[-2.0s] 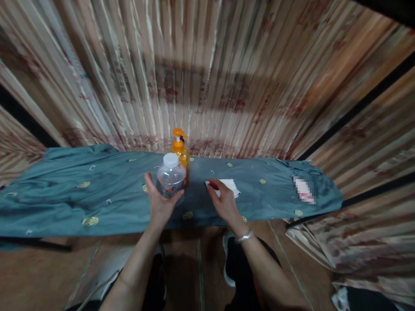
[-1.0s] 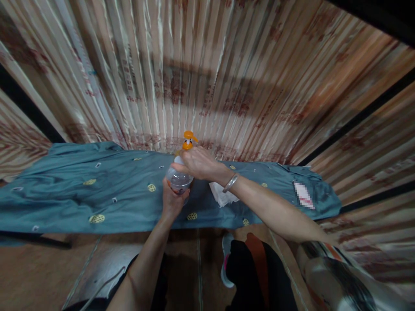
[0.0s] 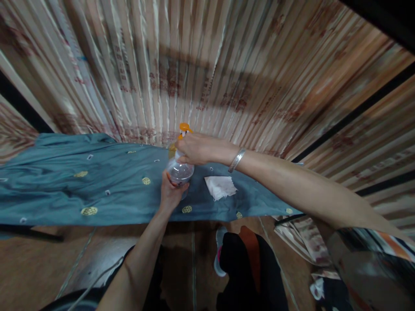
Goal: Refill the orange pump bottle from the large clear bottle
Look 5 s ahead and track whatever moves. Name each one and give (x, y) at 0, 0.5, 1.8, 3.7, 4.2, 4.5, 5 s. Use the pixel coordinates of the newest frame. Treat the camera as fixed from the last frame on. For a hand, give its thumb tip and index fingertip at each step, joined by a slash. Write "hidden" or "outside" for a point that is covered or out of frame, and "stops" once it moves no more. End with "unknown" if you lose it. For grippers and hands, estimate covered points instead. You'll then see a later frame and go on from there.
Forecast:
white bottle cap: (179, 155) hidden (250, 194) (263, 190) stops
orange soap bottle: (173, 151) (173, 151) (173, 151) hidden (230, 172) (222, 182) (221, 178)
orange pump head with tube: (184, 131) (184, 131) (184, 131) hidden (251, 142) (244, 155) (240, 153)
left hand: (185, 176)/(176, 171) (180, 174)/(176, 168) (187, 183)/(172, 169) (186, 185)/(168, 167) (202, 207)/(199, 193) (216, 201)/(200, 176) (216, 196)/(204, 183)
right hand: (180, 159)/(180, 158) (186, 158)/(180, 157) (244, 191)/(248, 194) unknown

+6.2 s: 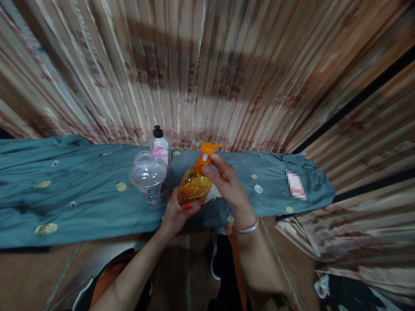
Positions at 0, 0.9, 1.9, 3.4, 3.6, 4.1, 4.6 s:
orange pump head with tube: (206, 157) (208, 160) (209, 159) (213, 157) (228, 147) (323, 66) (332, 127)
right hand: (200, 167)/(199, 160) (203, 170)/(200, 161) (205, 169)/(203, 159) (205, 166)/(205, 162) (218, 156)/(217, 146) (329, 68)/(314, 69) (311, 134)/(323, 123)

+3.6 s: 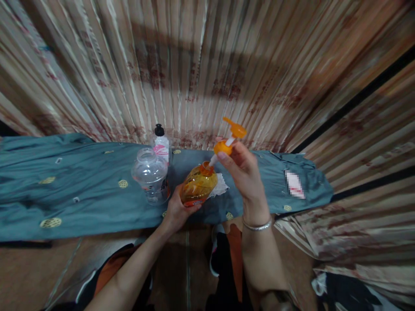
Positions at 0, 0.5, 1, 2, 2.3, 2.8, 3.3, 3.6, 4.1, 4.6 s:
large clear plastic bottle: (152, 175) (152, 175) (152, 175) (152, 175) (152, 175) (152, 175) (152, 175) (151, 175) (155, 172) (165, 177)
orange soap bottle: (199, 185) (198, 184) (196, 184) (197, 186) (194, 185) (208, 178) (220, 160) (210, 162) (207, 165) (206, 166)
orange pump head with tube: (226, 145) (316, 66) (328, 126) (247, 173) stops
left hand: (201, 205)/(188, 185) (201, 204)/(188, 185) (200, 203)/(188, 184) (201, 205)/(188, 185) (201, 208)/(189, 188) (200, 214)/(187, 188) (150, 200)/(136, 192) (166, 195)/(139, 181) (159, 186)/(154, 181) (179, 201)/(163, 189)
right hand: (217, 153)/(216, 144) (314, 71)/(305, 71) (306, 132)/(319, 122) (245, 176)/(237, 167) (205, 208)/(204, 181) (199, 213)/(201, 195) (210, 183)/(217, 177) (205, 185)/(213, 179) (204, 189)/(212, 178) (202, 188)/(210, 179)

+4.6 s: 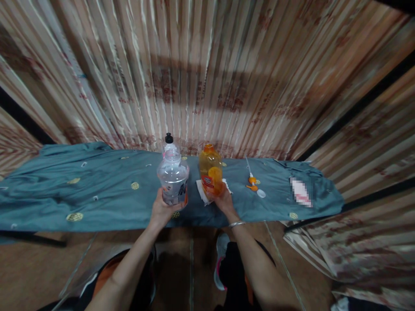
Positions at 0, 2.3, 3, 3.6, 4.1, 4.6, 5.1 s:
large clear plastic bottle: (173, 179) (213, 185) (215, 182) (206, 179) (185, 177) (179, 182) (173, 183)
orange soap bottle: (211, 171) hidden hidden (237, 157) (227, 165) (215, 171) (212, 172)
left hand: (185, 203)/(171, 191) (198, 205)/(198, 195) (201, 200)/(205, 197) (191, 193)/(200, 192) (169, 189)/(179, 187) (161, 193)/(170, 188) (155, 195)/(163, 189)

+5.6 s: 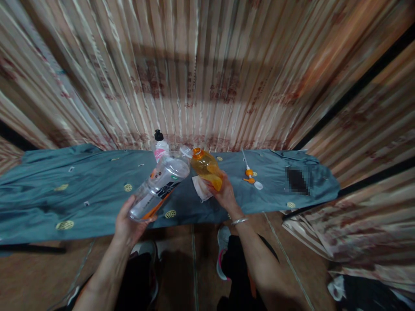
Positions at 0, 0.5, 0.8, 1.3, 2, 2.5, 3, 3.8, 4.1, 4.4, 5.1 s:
large clear plastic bottle: (160, 186) (159, 187) (160, 188) (161, 187) (157, 184) (155, 184) (154, 185) (156, 182) (151, 180) (151, 178) (153, 174)
left hand: (138, 197)/(145, 191) (138, 197)/(145, 192) (138, 198)/(146, 192) (143, 203)/(145, 194) (144, 207)/(139, 191) (140, 204)/(139, 189) (137, 203)/(137, 187) (138, 197)/(134, 186) (131, 194)/(125, 186) (131, 191)/(127, 183) (131, 184)/(126, 181)
right hand: (208, 186)/(216, 171) (200, 187)/(210, 171) (198, 186)/(210, 168) (199, 184)/(209, 170) (199, 178)/(210, 166) stops

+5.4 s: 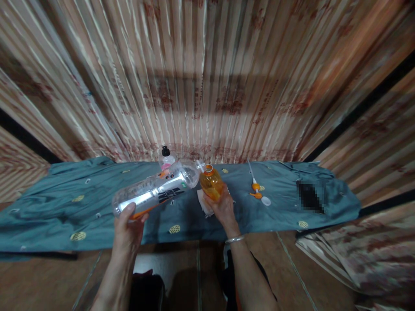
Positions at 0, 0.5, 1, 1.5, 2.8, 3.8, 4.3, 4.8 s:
large clear plastic bottle: (158, 190) (156, 191) (157, 190) (158, 189) (158, 195) (156, 196) stops
left hand: (137, 202)/(134, 198) (136, 201)/(133, 198) (136, 198)/(133, 194) (138, 197)/(136, 193) (141, 207)/(134, 197) (139, 209)/(131, 196) stops

